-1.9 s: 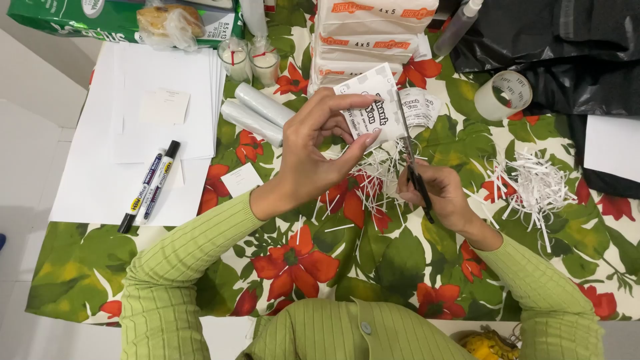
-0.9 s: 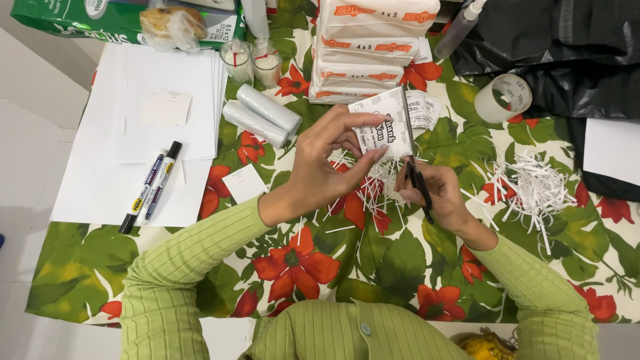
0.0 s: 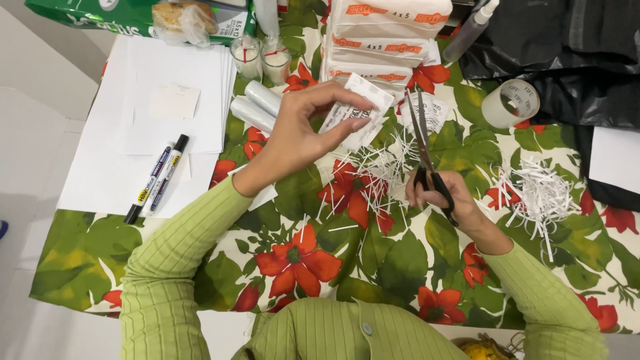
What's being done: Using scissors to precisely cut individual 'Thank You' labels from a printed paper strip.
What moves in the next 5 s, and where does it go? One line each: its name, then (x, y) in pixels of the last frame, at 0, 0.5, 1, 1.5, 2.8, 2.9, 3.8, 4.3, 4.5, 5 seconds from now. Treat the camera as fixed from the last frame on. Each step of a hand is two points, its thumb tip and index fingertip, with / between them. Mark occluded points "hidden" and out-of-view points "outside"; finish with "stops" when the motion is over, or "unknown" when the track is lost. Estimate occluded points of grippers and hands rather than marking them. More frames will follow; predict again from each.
black-handled scissors: (425, 163) (416, 172) (415, 171) (419, 163) (391, 125) (390, 122) (419, 161) (420, 164) stops
white Thank You label: (358, 112) (370, 126) (375, 135) (353, 119) (405, 146) (407, 147) (379, 103) (381, 111) (384, 114) (390, 120)
left hand: (367, 122)/(372, 108) (377, 144)/(389, 137) (383, 152)/(392, 148) (364, 123)/(361, 96) (398, 150)/(398, 135) (399, 152)/(399, 139) (379, 127)/(387, 108) (385, 129)/(389, 107) (385, 132)/(388, 110) (389, 136)/(396, 115)
right hand: (424, 194)/(419, 206) (418, 216)/(411, 213) (415, 216)/(410, 213) (415, 196)/(414, 199) (388, 184)/(401, 157) (389, 179)/(403, 143) (408, 200)/(406, 165) (407, 209)/(401, 165) (409, 209)/(413, 168) (410, 207)/(419, 164)

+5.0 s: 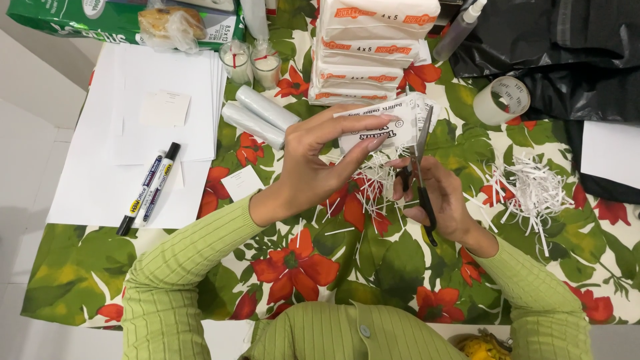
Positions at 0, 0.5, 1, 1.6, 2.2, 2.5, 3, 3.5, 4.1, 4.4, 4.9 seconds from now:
black-handled scissors: (417, 167) (419, 168) (419, 167) (416, 166) (415, 164) (414, 164) (413, 164) (412, 164) (427, 152) (437, 114) (454, 113)
white Thank You label: (380, 124) (382, 126) (382, 126) (380, 124) (379, 123) (378, 122) (378, 124) (378, 125) (361, 137) (364, 165) (387, 131)
left hand: (380, 140)/(385, 119) (381, 141)/(388, 120) (380, 142)/(387, 122) (378, 138)/(385, 121) (378, 138)/(384, 118) (378, 137)/(382, 117) (378, 138)/(383, 118) (378, 140)/(383, 118) (378, 147)/(375, 133) (387, 183)/(396, 168) (386, 151)/(381, 107)
right hand: (405, 209)/(412, 166) (409, 214)/(411, 167) (408, 211)/(417, 164) (400, 201)/(402, 168) (408, 200)/(409, 167) (400, 196)/(407, 166) (394, 199)/(398, 168) (392, 199)/(397, 169) (417, 196)/(409, 161) (401, 168)/(410, 124) (409, 147)/(433, 114)

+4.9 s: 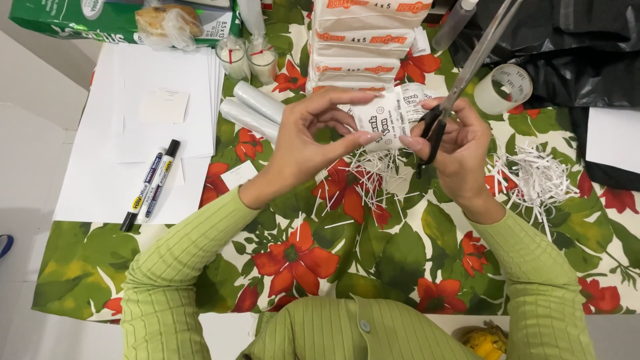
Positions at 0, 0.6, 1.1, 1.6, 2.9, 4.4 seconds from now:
black-handled scissors: (448, 102) (434, 117) (405, 161) stops
white Thank You label: (380, 122) (369, 111) (357, 97) stops
left hand: (378, 142)/(372, 98) (374, 131)/(372, 101) (372, 121)/(361, 92) (373, 126)/(364, 94) (374, 124)/(362, 93) (372, 124)/(355, 89)
right hand: (403, 138)/(427, 104) (398, 158)/(413, 121) (403, 210)/(390, 165) (400, 202)/(394, 162) (397, 199)/(395, 160) (394, 193)/(396, 162)

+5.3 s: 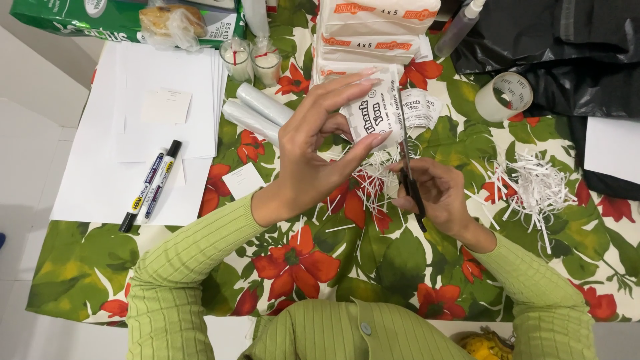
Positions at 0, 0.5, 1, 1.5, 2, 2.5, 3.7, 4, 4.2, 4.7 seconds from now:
black-handled scissors: (407, 162) (411, 163) (412, 162) (410, 161) (418, 145) (418, 130) (459, 82) (457, 83) (459, 84) (457, 98)
white Thank You label: (375, 108) (384, 123) (383, 123) (382, 122) (379, 137) (391, 164) (425, 101) (420, 103) stops
white Thank You label: hidden hidden hidden hidden hidden (364, 119) (359, 120) (359, 121) (362, 122) (351, 120)
left hand: (385, 131)/(368, 87) (391, 145)/(381, 104) (389, 145)/(378, 103) (389, 144)/(378, 102) (385, 156)/(391, 129) (377, 178)/(390, 181) (350, 127)/(331, 117) (350, 125)/(337, 119) (355, 125)/(343, 116) (342, 120)/(336, 113)
right hand: (393, 203)/(395, 168) (396, 197)/(406, 160) (395, 195)/(401, 164) (392, 194)/(400, 163) (411, 174)/(404, 158) (400, 168)/(407, 134) (449, 107)/(457, 84) (454, 105)/(462, 84) (454, 107)/(461, 86) (434, 116)/(454, 90)

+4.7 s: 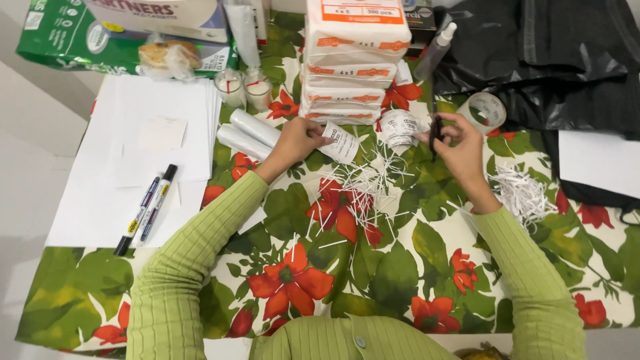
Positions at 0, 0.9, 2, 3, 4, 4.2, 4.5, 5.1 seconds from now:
black-handled scissors: (435, 120) (486, 144) (399, 160) (394, 171) stops
white Thank You label: (340, 143) (329, 127) (337, 125) (347, 147) stops
left hand: (331, 143)/(326, 136) (320, 132)/(317, 129) (338, 136)/(339, 122) (349, 154)/(357, 140) stops
right hand: (416, 137)/(432, 114) (456, 187)/(458, 149) (401, 196)/(386, 162) (399, 223)/(381, 179) (397, 216)/(386, 177) stops

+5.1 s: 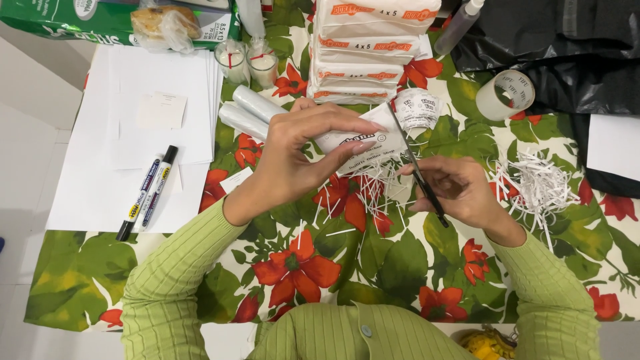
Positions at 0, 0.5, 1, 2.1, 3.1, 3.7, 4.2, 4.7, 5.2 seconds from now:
black-handled scissors: (413, 160) (412, 160) (410, 158) (416, 162) (418, 126) (439, 112) (440, 118) (405, 164) (403, 156)
white Thank You label: (366, 139) (364, 141) (366, 143) (369, 151) (378, 161) (382, 141) (387, 132) (362, 107) (363, 115)
left hand: (369, 148)/(375, 131) (369, 151)/(377, 134) (368, 150)/(378, 132) (374, 160)/(384, 140) (369, 166)/(381, 160) (380, 154)/(383, 133) (386, 152)/(385, 124) (361, 134)/(349, 94) (363, 138)/(354, 97)
right hand: (410, 211)/(403, 172) (409, 209)/(404, 172) (411, 206)/(405, 174) (415, 204)/(405, 173) (393, 169)/(400, 128) (399, 156)/(415, 115) (399, 155)/(421, 119) (405, 219)/(382, 163) (405, 215)/(386, 165)

